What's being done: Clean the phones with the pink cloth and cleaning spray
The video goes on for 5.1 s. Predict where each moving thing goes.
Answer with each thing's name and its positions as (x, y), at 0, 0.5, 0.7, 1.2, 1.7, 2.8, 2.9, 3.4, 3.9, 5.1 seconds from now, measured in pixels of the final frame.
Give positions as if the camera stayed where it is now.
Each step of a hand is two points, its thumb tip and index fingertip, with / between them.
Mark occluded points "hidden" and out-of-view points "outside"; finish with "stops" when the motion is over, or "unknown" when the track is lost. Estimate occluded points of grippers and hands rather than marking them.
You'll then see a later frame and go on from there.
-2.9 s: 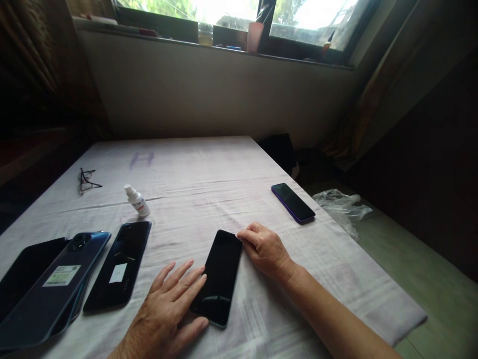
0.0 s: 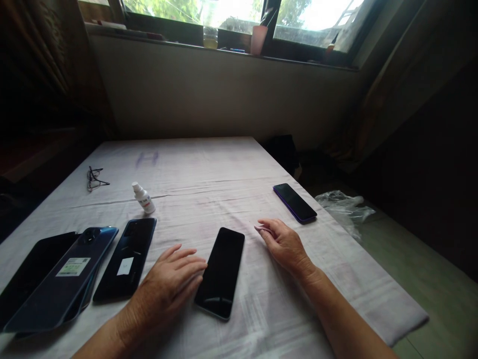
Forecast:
black smartphone with gray edge: (222, 271) (221, 273) (220, 264) (218, 258) (219, 263) stops
small pink cloth: (261, 229) (262, 231) (262, 231) (256, 246) (236, 263) (220, 271) (220, 271) (225, 262) (217, 265) (237, 238)
left hand: (194, 274)/(208, 266) (230, 241)/(246, 250) (213, 236)/(230, 234) (200, 282)/(197, 249) (192, 294)/(190, 261) (194, 296)/(192, 266) stops
right hand: (261, 228)/(256, 223) (261, 230)/(256, 227) (261, 230)/(257, 226) (257, 244)/(252, 243) (243, 266)/(234, 264) (231, 272)/(222, 275) (230, 273)/(221, 276) (232, 262)/(225, 265) (226, 268)/(218, 269) (242, 239)/(237, 236)

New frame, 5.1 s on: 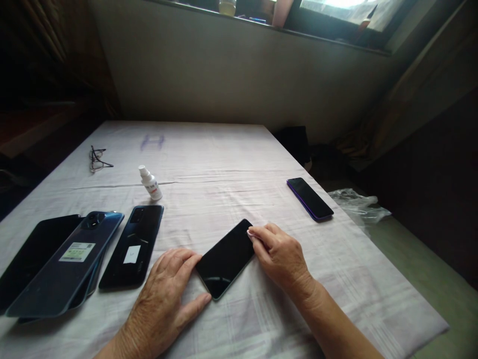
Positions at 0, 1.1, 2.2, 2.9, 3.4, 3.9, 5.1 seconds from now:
black smartphone with gray edge: (228, 258) (228, 259) (234, 262) (235, 263) (235, 251) (235, 251) (233, 264)
small pink cloth: (249, 232) (241, 243) (240, 261) (238, 274) (212, 270) (207, 281) (234, 247)
left hand: (202, 287)/(202, 258) (202, 287)/(202, 258) (201, 288)/(211, 273) (199, 285)/(208, 275) (194, 280)/(202, 279) (187, 275)/(194, 276) (202, 288)/(215, 277)
right hand: (255, 234)/(249, 230) (248, 249)/(239, 248) (249, 265)/(238, 265) (249, 278)/(237, 280) (221, 274)/(214, 277) (218, 284)/(211, 290) (241, 252)/(232, 252)

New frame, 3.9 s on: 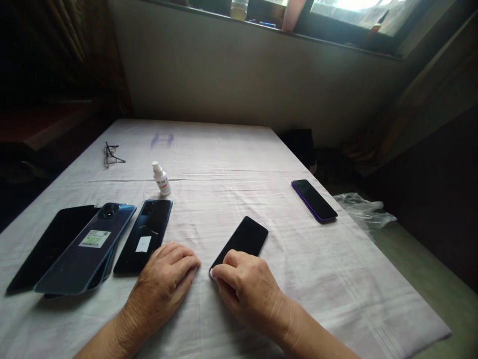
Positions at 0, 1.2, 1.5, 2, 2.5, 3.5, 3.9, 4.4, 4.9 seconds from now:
black smartphone with gray edge: (240, 246) (237, 258) (238, 255) (237, 257) (239, 257) (215, 246) (222, 245) (226, 249) (227, 249)
small pink cloth: (212, 273) (238, 243) (231, 252) (233, 241) (262, 216) (269, 255) (242, 236) (241, 252) (247, 265)
left hand: (194, 266)/(201, 268) (208, 279)/(220, 269) (208, 278)/(221, 270) (207, 278)/(220, 269) (215, 289)/(219, 263) (194, 254)/(200, 227) (208, 229)/(212, 209) (206, 219)/(213, 212) (207, 219)/(214, 212)
right hand: (223, 276)/(216, 281) (246, 248)/(236, 248) (241, 254)/(231, 252) (239, 246)/(231, 246) (262, 217)/(256, 211) (268, 259)/(263, 257) (245, 234)/(241, 236) (249, 250)/(242, 256) (253, 260)/(246, 268)

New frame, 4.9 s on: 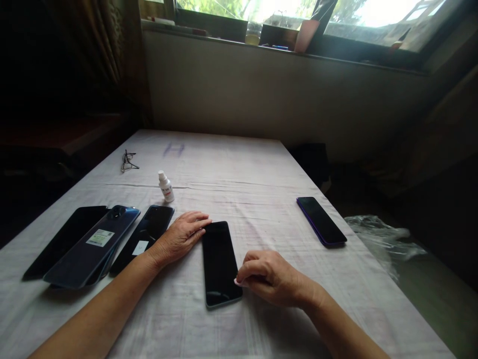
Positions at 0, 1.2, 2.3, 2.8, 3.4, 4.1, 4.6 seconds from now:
small pink cloth: (238, 282) (227, 261) (223, 302) (245, 261) (254, 278) (254, 270) (251, 269)
left hand: (204, 229)/(213, 222) (205, 228)/(214, 221) (205, 229)/(214, 222) (199, 246)/(207, 227) (203, 258)/(218, 229) (203, 274)/(205, 244) (206, 280)/(206, 248)
right hand: (244, 278)/(236, 285) (234, 262)/(227, 264) (233, 297)/(224, 306) (247, 260)/(243, 263) (259, 281)/(250, 280) (260, 274)/(251, 273) (258, 272)/(249, 272)

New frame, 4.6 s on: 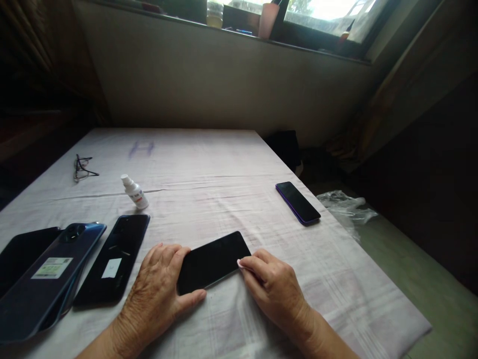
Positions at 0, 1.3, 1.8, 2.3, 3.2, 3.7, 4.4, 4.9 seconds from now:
black smartphone with gray edge: (214, 262) (213, 264) (216, 263) (216, 261) (208, 251) (213, 257) stops
small pink cloth: (240, 263) (232, 256) (232, 270) (213, 279) (229, 262) (232, 268) (225, 267) (224, 256)
left hand: (196, 285)/(191, 252) (193, 285)/(194, 254) (194, 286)/(193, 254) (197, 285)/(195, 254) (177, 248)/(179, 234) (200, 257)/(195, 227) (203, 297)/(200, 241) (201, 296)/(201, 241)
right hand: (247, 265)/(239, 267) (239, 257)/(232, 260) (240, 272)/(230, 273) (220, 284)/(210, 285) (235, 261)/(230, 265) (236, 267)/(229, 273) (232, 266)/(225, 271) (233, 260)/(223, 258)

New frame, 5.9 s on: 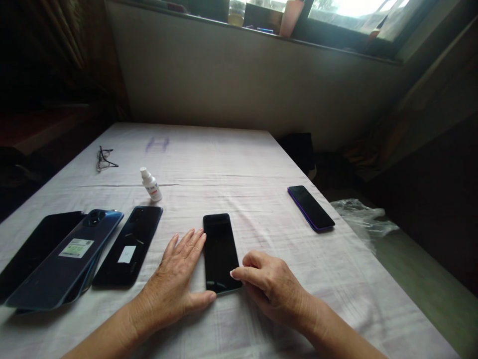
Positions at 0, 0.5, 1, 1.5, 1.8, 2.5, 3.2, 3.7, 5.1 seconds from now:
black smartphone with gray edge: (222, 253) (221, 253) (221, 253) (222, 252) (221, 253) (221, 252) (221, 252) (221, 251) (212, 243)
small pink cloth: (232, 274) (227, 251) (231, 280) (229, 259) (232, 284) (224, 266) (223, 278) (221, 266) (271, 246)
left hand: (207, 288)/(207, 236) (207, 290)/(207, 237) (208, 291)/(207, 236) (207, 290)/(208, 236) (209, 290)/(208, 236) (211, 292)/(209, 236) (212, 293)/(209, 236) (213, 294)/(209, 237) (195, 261)/(197, 233)
right hand: (247, 275)/(231, 276) (238, 251)/(226, 252) (243, 276)/(229, 282) (240, 259)/(228, 261) (245, 284)/(231, 291) (235, 265)/(223, 267) (235, 277)/(223, 281) (232, 266)/(219, 268) (267, 247)/(264, 243)

